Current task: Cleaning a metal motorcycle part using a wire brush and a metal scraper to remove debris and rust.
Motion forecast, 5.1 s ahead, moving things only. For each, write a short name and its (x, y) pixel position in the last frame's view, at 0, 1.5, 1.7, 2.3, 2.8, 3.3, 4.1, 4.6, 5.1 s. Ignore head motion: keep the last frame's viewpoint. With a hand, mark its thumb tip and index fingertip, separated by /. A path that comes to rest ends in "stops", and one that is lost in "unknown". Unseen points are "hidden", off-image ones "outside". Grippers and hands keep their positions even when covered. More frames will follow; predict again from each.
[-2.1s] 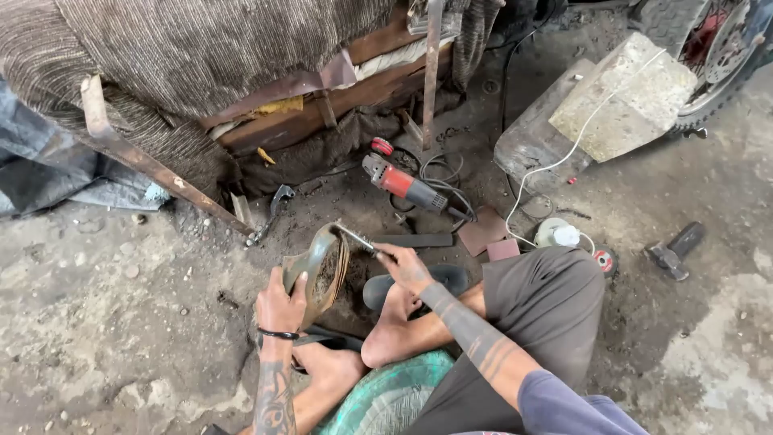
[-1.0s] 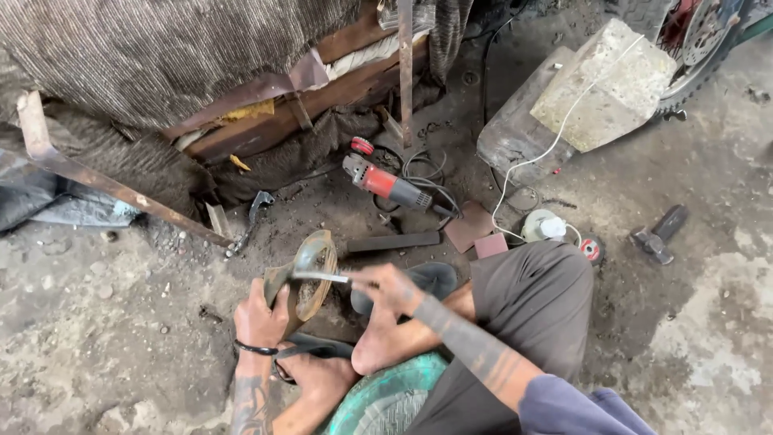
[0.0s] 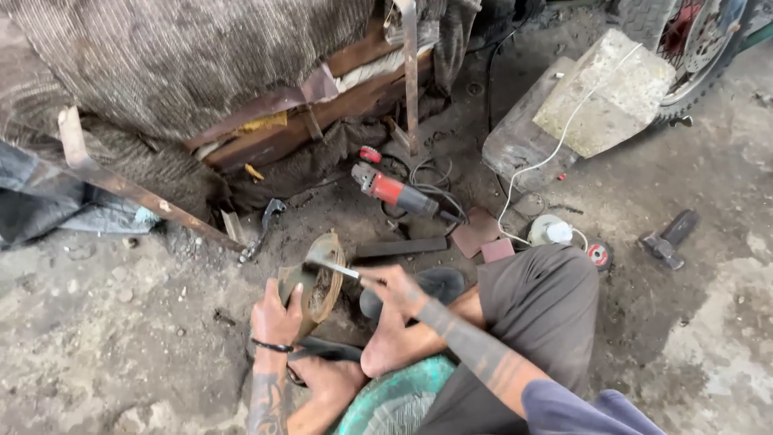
round rusty slotted metal cover: (318, 283) (314, 278) (325, 279) (298, 289) (288, 270) (305, 258) (315, 258) (295, 258) (294, 257)
wire brush with red handle: (347, 272) (349, 269) (379, 232) (399, 233) (394, 241) (368, 253) (371, 223) (374, 240) (349, 243)
left hand: (301, 288)/(283, 291) (299, 287)/(284, 286) (320, 290)/(301, 288) (273, 295)/(255, 285) (262, 310)/(246, 278) (292, 280)/(287, 272) (294, 287)/(292, 289) (276, 283)/(270, 277) (275, 283)/(269, 276)
right hand: (362, 282)/(354, 272) (369, 279)/(358, 267) (391, 245)/(387, 238) (405, 236)/(400, 226) (400, 243)/(395, 234) (379, 261)/(371, 252) (385, 234)/(378, 224) (378, 248)/(373, 237) (359, 256)/(350, 241)

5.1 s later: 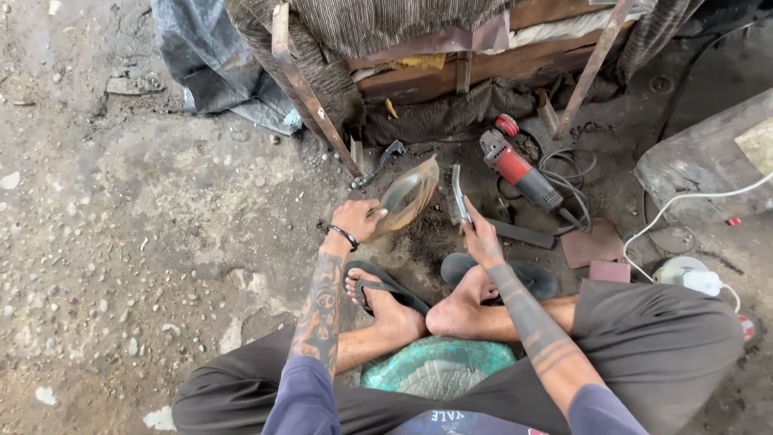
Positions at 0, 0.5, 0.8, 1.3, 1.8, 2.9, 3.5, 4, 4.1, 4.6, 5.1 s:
round rusty slotted metal cover: (407, 197) (404, 196) (408, 195) (408, 194) (409, 194) (398, 192) (376, 199) (407, 199) (413, 203) (429, 194) (422, 195)
wire brush with red handle: (461, 203) (444, 201) (427, 203) (464, 196) (431, 205) (502, 192) (466, 202) (436, 207) (436, 201) (479, 189) (481, 190)
left hand: (384, 213)/(380, 206) (383, 213)/(378, 210) (385, 214)/(379, 210) (385, 211)/(379, 206) (385, 213)/(380, 210) (375, 229)/(361, 223) (363, 199)/(355, 192) (391, 202)/(397, 203) (399, 205)/(403, 214) (411, 194)/(413, 201) (401, 198)/(400, 216)
right hand: (466, 218)/(463, 202) (450, 223)/(449, 199) (443, 224)/(437, 201) (471, 216)/(470, 195) (448, 222)/(442, 209) (507, 203)/(504, 189) (473, 217)/(469, 203) (449, 229)/(446, 203) (452, 222)/(445, 197) (490, 212)/(488, 188) (496, 215)/(491, 200)

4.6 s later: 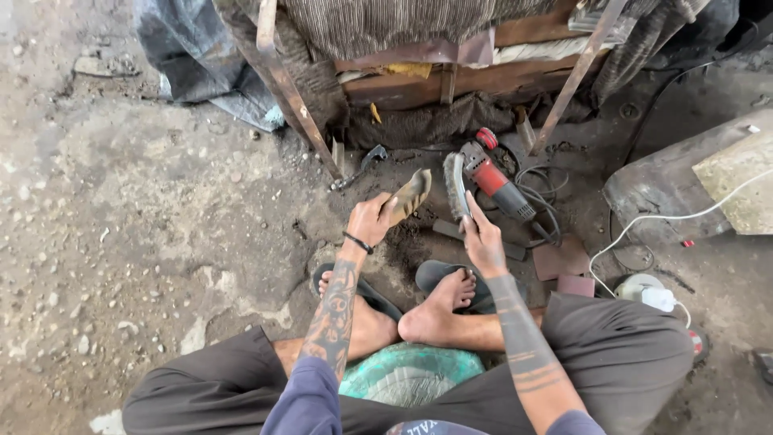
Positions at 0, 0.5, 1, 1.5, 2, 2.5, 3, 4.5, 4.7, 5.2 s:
round rusty slotted metal cover: (409, 198) (403, 199) (389, 198) (389, 194) (381, 199) (378, 203) (385, 203) (313, 213) (308, 212) (322, 214)
wire brush with red handle: (459, 197) (461, 197) (455, 205) (448, 203) (409, 201) (411, 196) (422, 185) (464, 265) (453, 260) (467, 262)
left hand: (392, 197)/(394, 205) (382, 200)/(379, 219) (368, 204)/(368, 221) (371, 198)/(372, 216) (366, 201)/(369, 220) (364, 210)/(362, 229) (365, 212)/(365, 231) (246, 226)/(267, 245) (243, 228)/(266, 243) (253, 230)/(274, 243)
right hand: (468, 219)/(467, 196) (474, 224)/(470, 208) (464, 215)/(457, 203) (452, 212)/(455, 195) (411, 225)/(418, 196) (414, 216)/(417, 185) (422, 193)/(427, 174) (460, 285)/(472, 255) (447, 279)/(459, 248) (465, 274)/(471, 257)

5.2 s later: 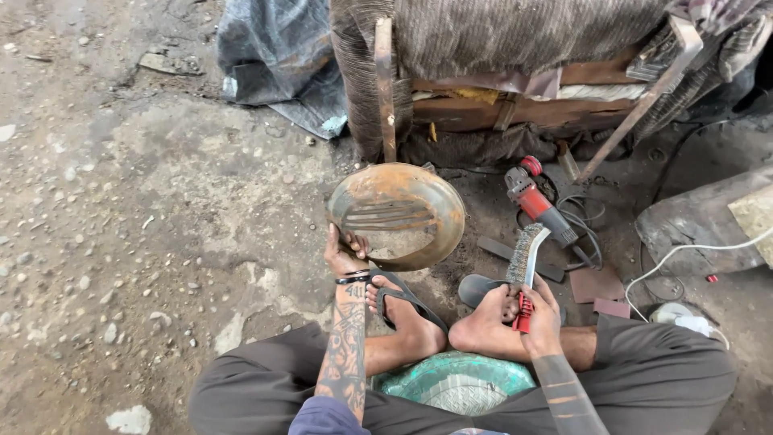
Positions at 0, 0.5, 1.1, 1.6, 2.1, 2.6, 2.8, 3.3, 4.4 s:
round rusty slotted metal cover: (396, 216) (417, 234) (424, 238) (436, 236) (464, 233) (445, 245) (432, 227) (431, 230) (430, 221)
wire brush with red handle: (528, 275) (555, 257) (547, 221) (565, 204) (546, 187) (529, 175) (497, 225) (483, 238) (493, 227)
left hand: (328, 226)/(347, 241) (346, 234)/(368, 250) (360, 237)/(378, 255) (371, 231)/(391, 236) (403, 238)/(406, 214) (416, 240)/(410, 245) (410, 232)/(399, 245) (409, 233)/(397, 247) (413, 212)/(401, 218)
right hand: (526, 286)/(531, 271) (541, 276)/(556, 254) (511, 247)/(550, 217) (516, 236)/(564, 207) (517, 226)/(559, 192) (512, 202)/(537, 174) (500, 252)/(507, 223) (487, 258)/(488, 231) (496, 257)/(500, 231)

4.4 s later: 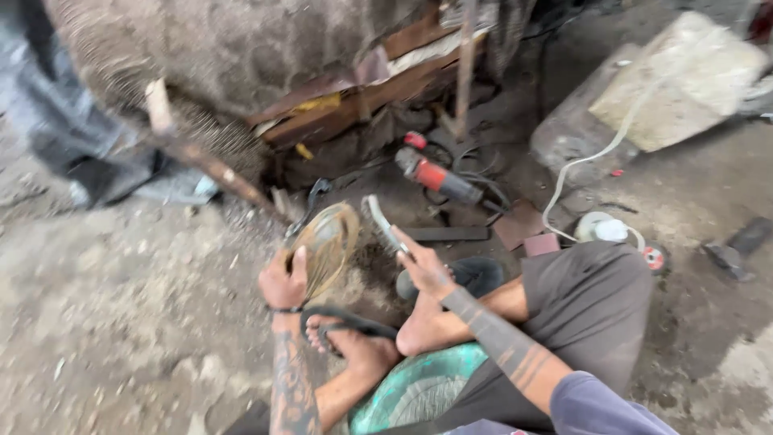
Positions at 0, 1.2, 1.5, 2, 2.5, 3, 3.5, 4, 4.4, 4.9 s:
round rusty slotted metal cover: (324, 250) (320, 250) (320, 249) (327, 247) (330, 246) (328, 246) (337, 239) (334, 243) (330, 246) (324, 248)
wire brush with red handle: (386, 230) (415, 229) (438, 202) (622, 75) (682, 53) (673, 113) (378, 236) (375, 214) (378, 220) (354, 242)
left hand: (301, 251)/(294, 261) (302, 250)/(306, 258) (307, 247)/(305, 245) (313, 243)/(309, 252) (319, 244)/(320, 243) (321, 244)/(320, 238) (330, 238)/(329, 227) (324, 250)/(326, 243) (313, 259)/(316, 259) (304, 262)/(303, 258)
right hand: (402, 256)/(395, 230) (420, 241)/(417, 221) (440, 218)/(445, 191) (605, 80)/(711, 19) (679, 52)/outside (619, 145)/(751, 104) (394, 260)/(389, 221) (390, 235)/(381, 212) (381, 236)/(373, 215) (375, 254)/(359, 231)

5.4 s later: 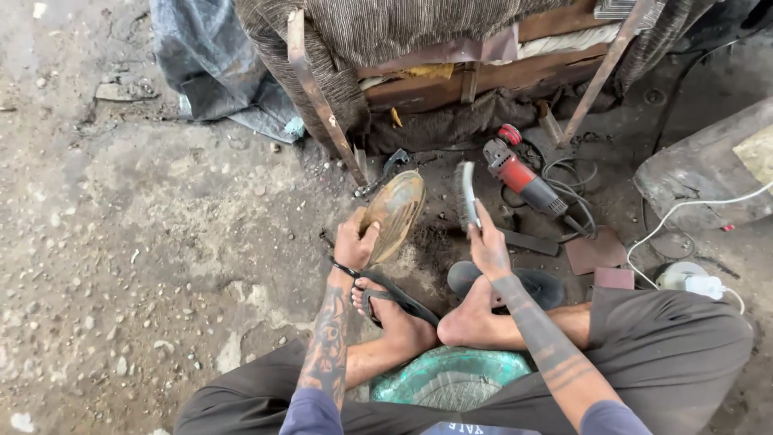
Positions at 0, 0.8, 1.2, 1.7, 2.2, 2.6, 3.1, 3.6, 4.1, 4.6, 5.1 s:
round rusty slotted metal cover: (391, 216) (405, 211) (413, 222) (425, 216) (409, 204) (420, 207) (415, 213) (427, 213) (420, 213) (397, 217) (396, 225)
wire brush with red handle: (470, 204) (468, 233) (474, 223) (492, 213) (490, 217) (481, 220) (462, 215) (457, 209) (466, 206) (482, 213) (444, 246)
left hand: (374, 226)/(376, 222) (369, 212)/(365, 232) (374, 204)/(379, 200) (416, 201)/(402, 210) (374, 212)/(372, 228) (388, 197)/(392, 212) (389, 217)/(390, 232) (402, 207)/(396, 224) (390, 211)/(388, 229) (361, 224)/(358, 245) (392, 211)/(384, 207)
right hand: (474, 226)/(474, 201) (479, 256)/(480, 226) (479, 248)/(484, 220) (490, 240)/(498, 214) (489, 242)/(497, 217) (480, 248)/(487, 221) (468, 238)/(464, 211) (465, 232)/(465, 209) (473, 230)/(474, 203) (484, 226)/(485, 208) (441, 267)/(493, 268)

